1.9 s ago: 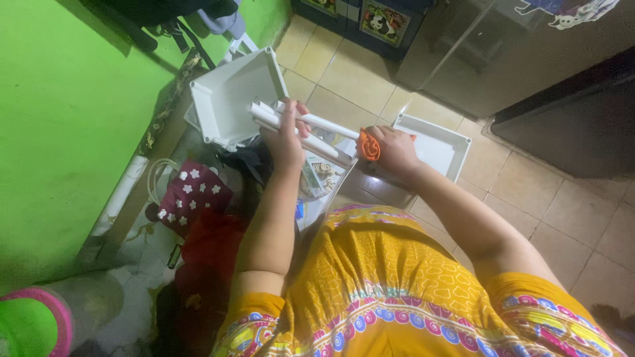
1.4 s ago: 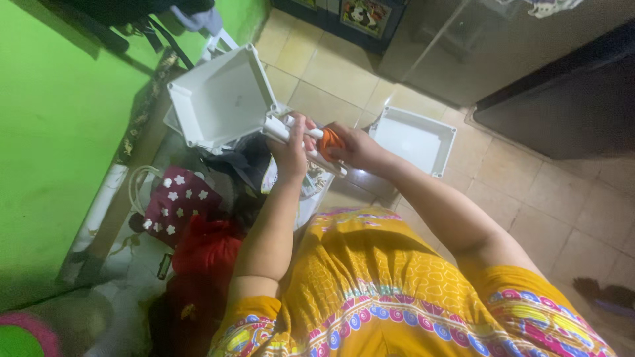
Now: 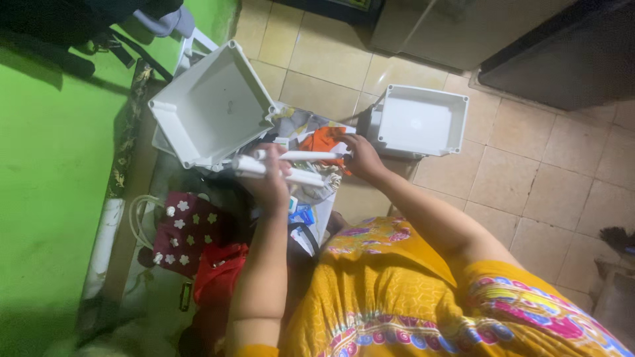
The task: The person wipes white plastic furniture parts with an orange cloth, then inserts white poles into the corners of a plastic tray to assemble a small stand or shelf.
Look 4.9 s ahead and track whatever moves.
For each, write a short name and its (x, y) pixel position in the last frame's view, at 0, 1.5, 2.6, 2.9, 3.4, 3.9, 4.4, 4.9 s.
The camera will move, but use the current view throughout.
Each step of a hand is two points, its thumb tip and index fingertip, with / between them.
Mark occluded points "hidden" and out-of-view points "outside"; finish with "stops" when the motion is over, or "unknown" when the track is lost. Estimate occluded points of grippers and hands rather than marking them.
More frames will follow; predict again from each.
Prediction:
white plastic pole: (303, 156) (438, 118) (399, 125) (410, 136) (410, 129) (406, 133) (398, 131) (398, 143)
left hand: (275, 149)/(279, 152) (386, 131)/(384, 127) (385, 139)/(384, 132) (389, 139)/(386, 131) (392, 140)/(388, 135) (388, 140)/(382, 131) (379, 128)/(374, 125) (394, 114)/(385, 118)
right hand: (343, 157)/(336, 138) (422, 126)/(423, 121) (390, 134)/(390, 130) (397, 126)/(399, 120) (399, 107)/(399, 119) (393, 112)/(393, 123) (388, 133)/(386, 130) (389, 135)/(385, 126)

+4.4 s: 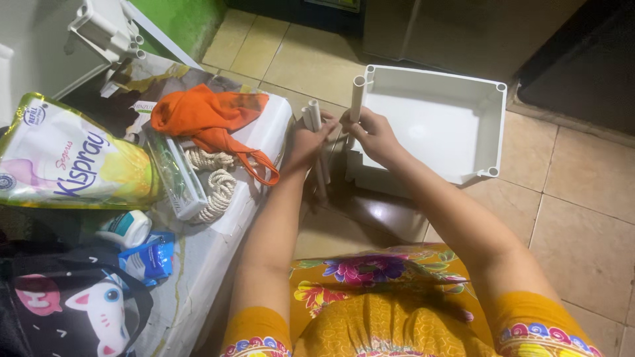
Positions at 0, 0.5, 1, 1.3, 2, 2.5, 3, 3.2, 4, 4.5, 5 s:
white plastic pole: (355, 109) (356, 129) stops
white plastic pole: hidden (335, 113) (374, 43) (376, 26) (363, 25) (358, 23) (363, 31) (363, 28) (362, 29) (366, 34) (366, 34)
white plastic pole: hidden hidden hidden hidden hidden hidden hidden hidden hidden outside (521, 2)
left hand: (335, 119)/(331, 118) (352, 87)/(342, 100) (345, 63)/(331, 61) (330, 48)/(330, 46) outside outside outside outside outside outside (554, 10)/outside
right hand: (347, 125)/(344, 120) (349, 128)/(343, 114) (361, 72)/(361, 67) (364, 42)/(368, 32) (353, 43)/(358, 35) (341, 36)/(343, 47) (341, 44)/(342, 53) (342, 41)/(343, 51) (353, 59)/(361, 42) (431, 24)/(439, 13) (511, 53)/(514, 47)

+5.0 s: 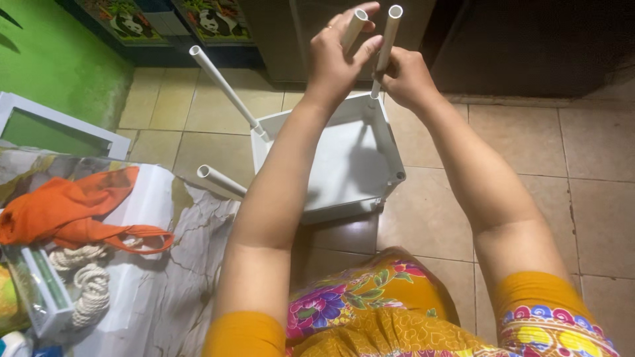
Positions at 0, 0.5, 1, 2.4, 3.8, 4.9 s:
white plastic pole: (348, 38) (371, 31) (374, 21) (372, 45) (443, 139) (438, 165)
left hand: (379, 39)/(375, 10) (396, 28)/(387, 6) (396, 19)/(389, 7) (392, 39)/(386, 30) (407, 193)/(414, 163) (496, 114)/(488, 133)
right hand: (376, 73)/(376, 68) (376, 66)/(377, 61) (376, 67)/(374, 59) (366, 44)/(361, 61) (418, 136)/(418, 153) (420, 147)/(414, 143)

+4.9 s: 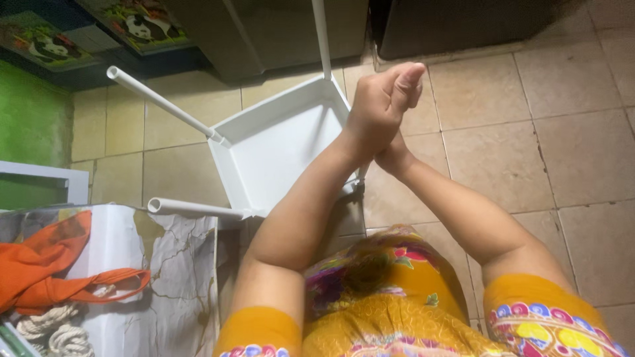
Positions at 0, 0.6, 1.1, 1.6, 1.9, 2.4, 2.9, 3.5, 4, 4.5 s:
white plastic pole: (382, 134) (376, 126) (375, 117) (365, 134) stops
left hand: (417, 71)/(418, 93) (400, 72)/(415, 44) (339, 92)/(347, 66) (190, 178)/(176, 167) (156, 180)/(154, 157) (171, 172)/(189, 168) (114, 100)/(84, 74) (114, 36)/(138, 48) (112, 32)/(102, 23) (411, 55)/(417, 36)
right hand: (366, 119)/(360, 115) (361, 116)/(355, 111) (351, 114)/(352, 132) (333, 138)/(363, 111) (221, 221)/(201, 201) (197, 227)/(173, 214) (174, 102)/(158, 63) (164, 98)/(151, 72) (200, 115)/(185, 82) (347, 125)/(357, 106)

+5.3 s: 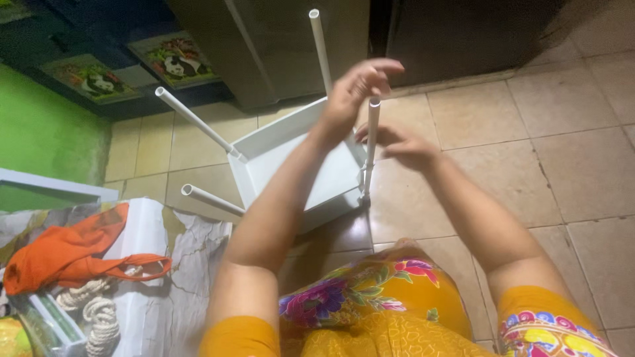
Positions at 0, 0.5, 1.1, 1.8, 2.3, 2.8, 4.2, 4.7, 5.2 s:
left hand: (376, 70)/(391, 71) (329, 10)/outside outside/(336, 13) (321, 85)/(301, 60) (172, 147)/(156, 118) (40, 273)/(53, 243) outside outside outside
right hand: (375, 145)/(360, 129) (319, 77)/(317, 75) (319, 66)/(313, 75) (333, 112)/(338, 99) (303, 145)/(312, 111) (151, 285)/(156, 232) outside outside outside

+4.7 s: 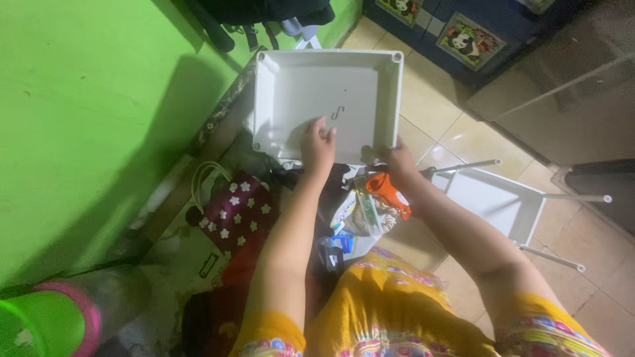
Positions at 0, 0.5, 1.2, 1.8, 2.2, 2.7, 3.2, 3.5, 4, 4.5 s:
orange cloth: (385, 190) (385, 190) (385, 190) (385, 190) (385, 190) (385, 190) (388, 186) (415, 181) outside outside
white plastic tray: (327, 107) (390, 117) (457, 120) (506, 124) (496, 126) (399, 115) (342, 97) (357, 92) (514, 157) outside
small S-shaped hook: (337, 113) (372, 126) (336, 147) hidden hidden hidden hidden hidden hidden hidden
left hand: (333, 130)/(323, 119) (380, 126)/(376, 125) (337, 149)/(337, 145) (369, 162)/(362, 162) (373, 138)/(364, 146) (329, 99)/(340, 100) (297, 131)/(298, 124) (312, 146)/(304, 127) (416, 196)/(425, 179) (525, 312)/(540, 267)
right hand: (380, 147)/(382, 131) (442, 167)/(443, 149) (479, 175)/(484, 161) (514, 185)/(520, 172) (513, 191)/(513, 177) (462, 165)/(449, 158) (387, 201)/(388, 200) (433, 194)/(429, 191) outside outside

